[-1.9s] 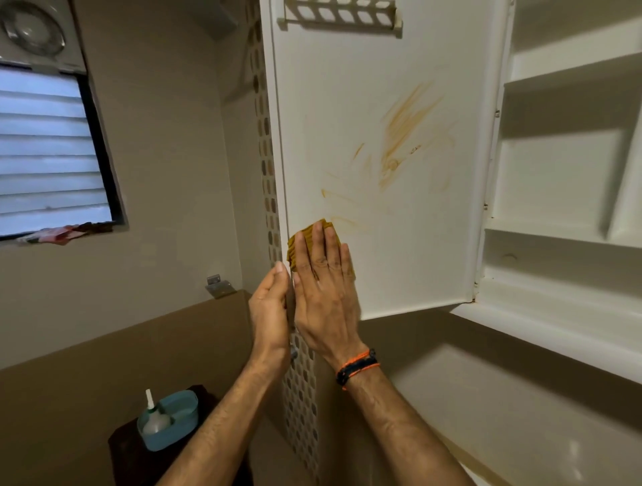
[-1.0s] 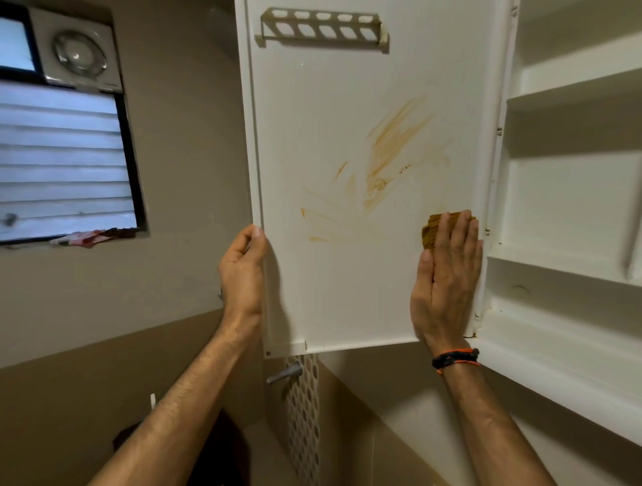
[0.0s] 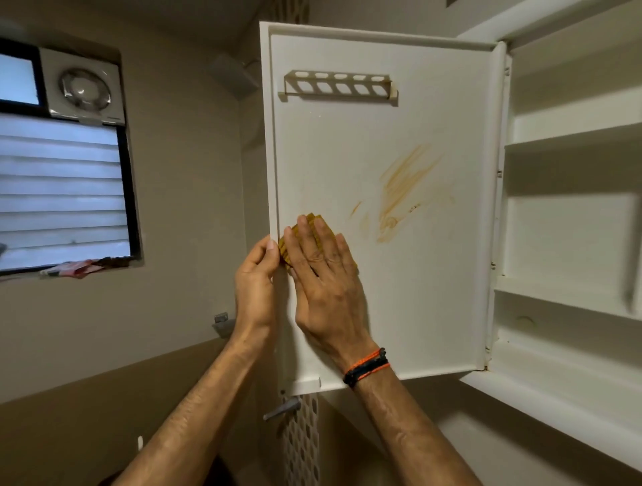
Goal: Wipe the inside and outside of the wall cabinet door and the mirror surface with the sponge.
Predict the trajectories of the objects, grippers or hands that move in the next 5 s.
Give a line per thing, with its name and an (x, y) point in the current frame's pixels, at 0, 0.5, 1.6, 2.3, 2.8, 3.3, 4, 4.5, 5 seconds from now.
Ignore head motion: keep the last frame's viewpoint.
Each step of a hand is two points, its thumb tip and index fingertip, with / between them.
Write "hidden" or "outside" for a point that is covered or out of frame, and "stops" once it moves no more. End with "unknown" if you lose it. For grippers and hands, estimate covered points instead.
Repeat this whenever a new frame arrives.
yellow sponge cloth: (306, 238) (445, 216) (314, 185) (428, 157) (446, 115) (316, 117) (417, 113) (450, 65) (449, 131)
white mirrored cabinet door: (384, 205) (382, 212) (386, 218) (382, 221) (383, 220) (389, 220) (381, 215) stops
left hand: (275, 242)/(291, 237) (269, 201)/(283, 200) (273, 200)/(290, 188) (265, 158)/(285, 163) (261, 101)/(281, 111) (268, 106)/(291, 103) (264, 89)/(286, 97) (263, 90)/(289, 99) (263, 100)/(288, 102)
right hand: (304, 267)/(296, 225) (438, 233)/(450, 195) (286, 205)/(284, 164) (424, 173)/(434, 133) (437, 131)/(455, 92) (290, 143)/(283, 91) (413, 130)/(425, 86) (450, 79)/(459, 32) (456, 157)/(465, 105)

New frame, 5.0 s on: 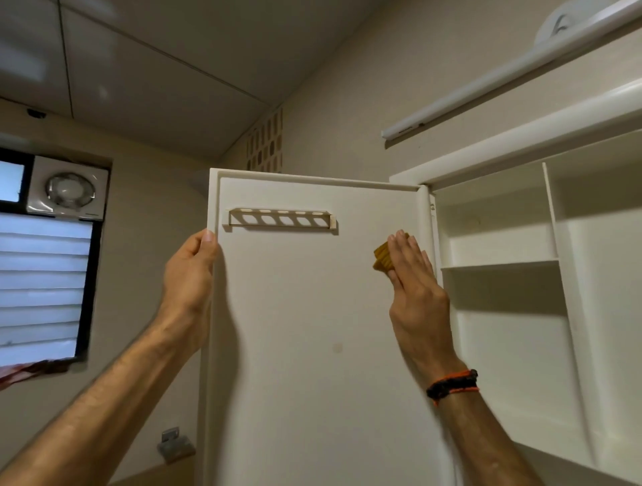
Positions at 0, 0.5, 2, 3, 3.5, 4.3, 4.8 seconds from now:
yellow sponge cloth: (388, 255) (320, 346) (258, 375) (190, 215) (213, 209) (195, 316) (188, 422)
white mirrored cabinet door: (324, 343) (323, 350) (317, 352) (230, 365) (201, 359) (247, 354) (281, 336)
left hand: (207, 232)/(232, 233) (208, 282)/(223, 279) (205, 326)/(223, 323) (211, 337)/(219, 319) (188, 337)/(199, 317) (213, 468)/(208, 442) outside
right hand: (399, 276)/(399, 234) (348, 372)/(323, 325) (233, 360)/(251, 342) (197, 193)/(188, 199) (220, 195)/(211, 189) (180, 323)/(207, 303) (178, 429)/(199, 406)

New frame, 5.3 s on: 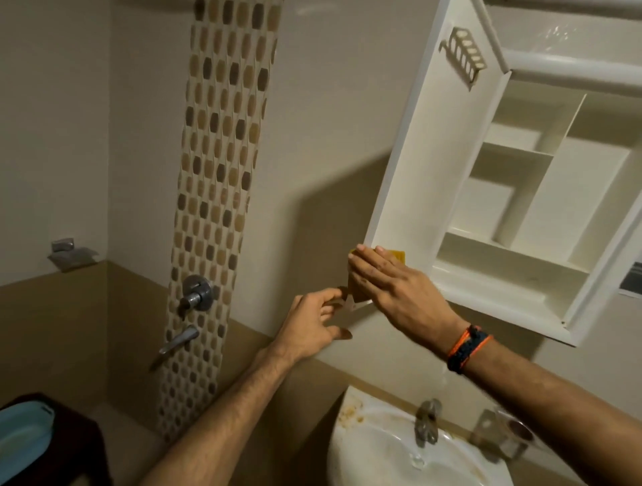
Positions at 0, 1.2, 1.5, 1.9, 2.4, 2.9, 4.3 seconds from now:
yellow sponge cloth: (371, 276) (355, 313) (379, 291) (382, 249) (463, 279) (609, 320) (584, 266)
white mirrored cabinet door: (433, 155) (431, 164) (435, 156) (436, 160) (489, 163) (549, 197) (530, 200)
left hand: (353, 337)/(348, 292) (344, 344)/(348, 297) (339, 309)/(349, 269) (345, 271)/(363, 226) (416, 302)/(444, 253) (534, 325)/(594, 281) (537, 268)/(560, 258)
right hand: (376, 286)/(359, 268) (369, 322)/(342, 301) (396, 312)/(379, 267) (396, 264)/(385, 226) (471, 292)/(464, 258) (619, 338)/(615, 298) (572, 275)/(566, 261)

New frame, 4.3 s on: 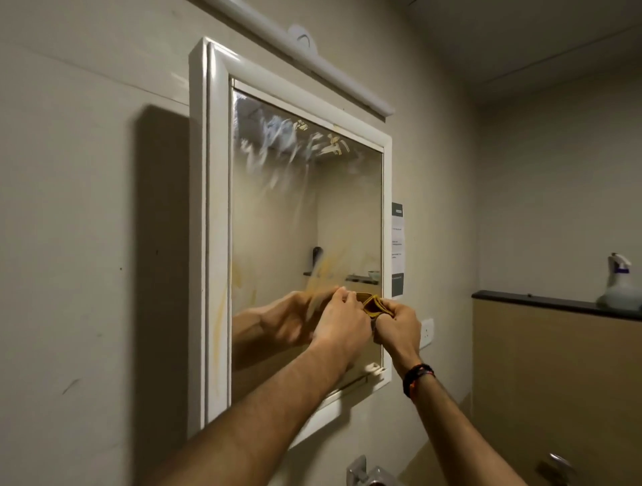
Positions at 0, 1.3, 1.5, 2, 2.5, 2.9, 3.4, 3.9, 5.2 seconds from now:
yellow sponge cloth: (379, 307) (378, 118) (362, 133) (361, 130) (368, 134) (309, 101) (363, 128) (293, 111) (217, 69)
left hand: (353, 330)/(360, 307) (351, 152)/(351, 102) (343, 154)/(342, 103) (343, 155)/(343, 103) (318, 144)/(315, 85) (301, 136)/(300, 73) (292, 131)/(283, 67) (264, 125)/(246, 49) (214, 173)/(200, 100)
right hand: (375, 320)/(363, 308) (379, 134)/(382, 105) (366, 158)/(373, 120) (365, 162)/(375, 115) (375, 168)/(381, 120) (286, 130)/(301, 83) (370, 164)/(372, 117) (298, 138)/(294, 94) (231, 115)/(224, 42)

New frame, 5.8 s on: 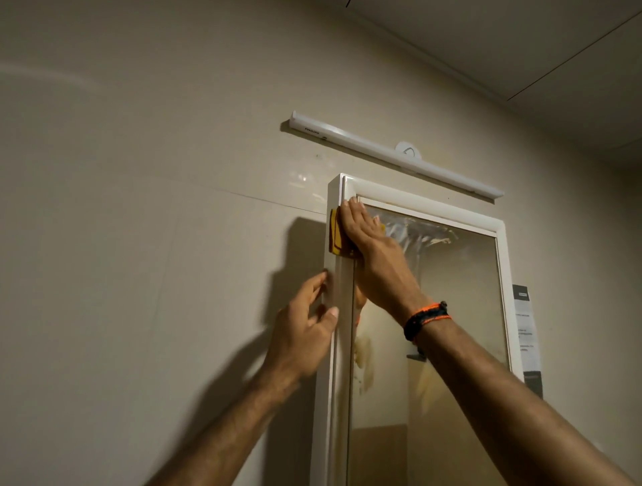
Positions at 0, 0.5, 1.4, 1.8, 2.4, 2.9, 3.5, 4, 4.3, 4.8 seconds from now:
yellow sponge cloth: (343, 231) (341, 236) (333, 270) (334, 367) (333, 431) (335, 376) (337, 409) outside (332, 479) outside
left hand: (334, 306)/(326, 267) (328, 331)/(323, 291) (325, 397)/(322, 332) (328, 437)/(332, 362) outside/(328, 403) outside/(321, 420) outside/(314, 453) outside outside outside
right hand: (357, 246)/(350, 199) (360, 246)/(349, 203) (360, 292)/(337, 256) (361, 389)/(336, 349) (365, 458)/(335, 409) (359, 402)/(341, 359) (368, 428)/(341, 384) outside outside/(339, 452) outside

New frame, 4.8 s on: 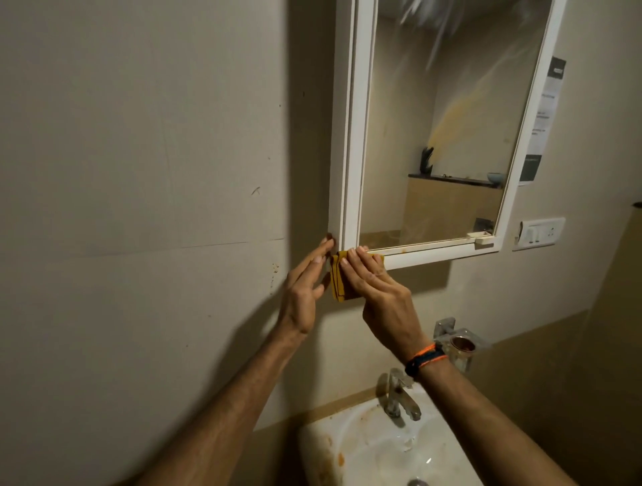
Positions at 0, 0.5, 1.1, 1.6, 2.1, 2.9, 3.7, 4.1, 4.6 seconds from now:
yellow sponge cloth: (348, 275) (345, 294) (348, 262) (421, 249) (392, 254) (435, 244) (462, 239) (463, 235) (467, 252)
left hand: (320, 258)/(333, 239) (321, 260)/(330, 241) (339, 260)/(332, 235) (342, 261)/(326, 236) (340, 258)/(324, 237) (360, 223)/(321, 195) (355, 167)/(329, 142) stops
right hand: (374, 285)/(348, 254) (369, 313)/(346, 276) (358, 300)/(363, 245) (424, 282)/(438, 235) (405, 289)/(409, 239) (437, 276)/(452, 232) (456, 266)/(477, 229) (445, 252)/(478, 232) (461, 275)/(468, 248)

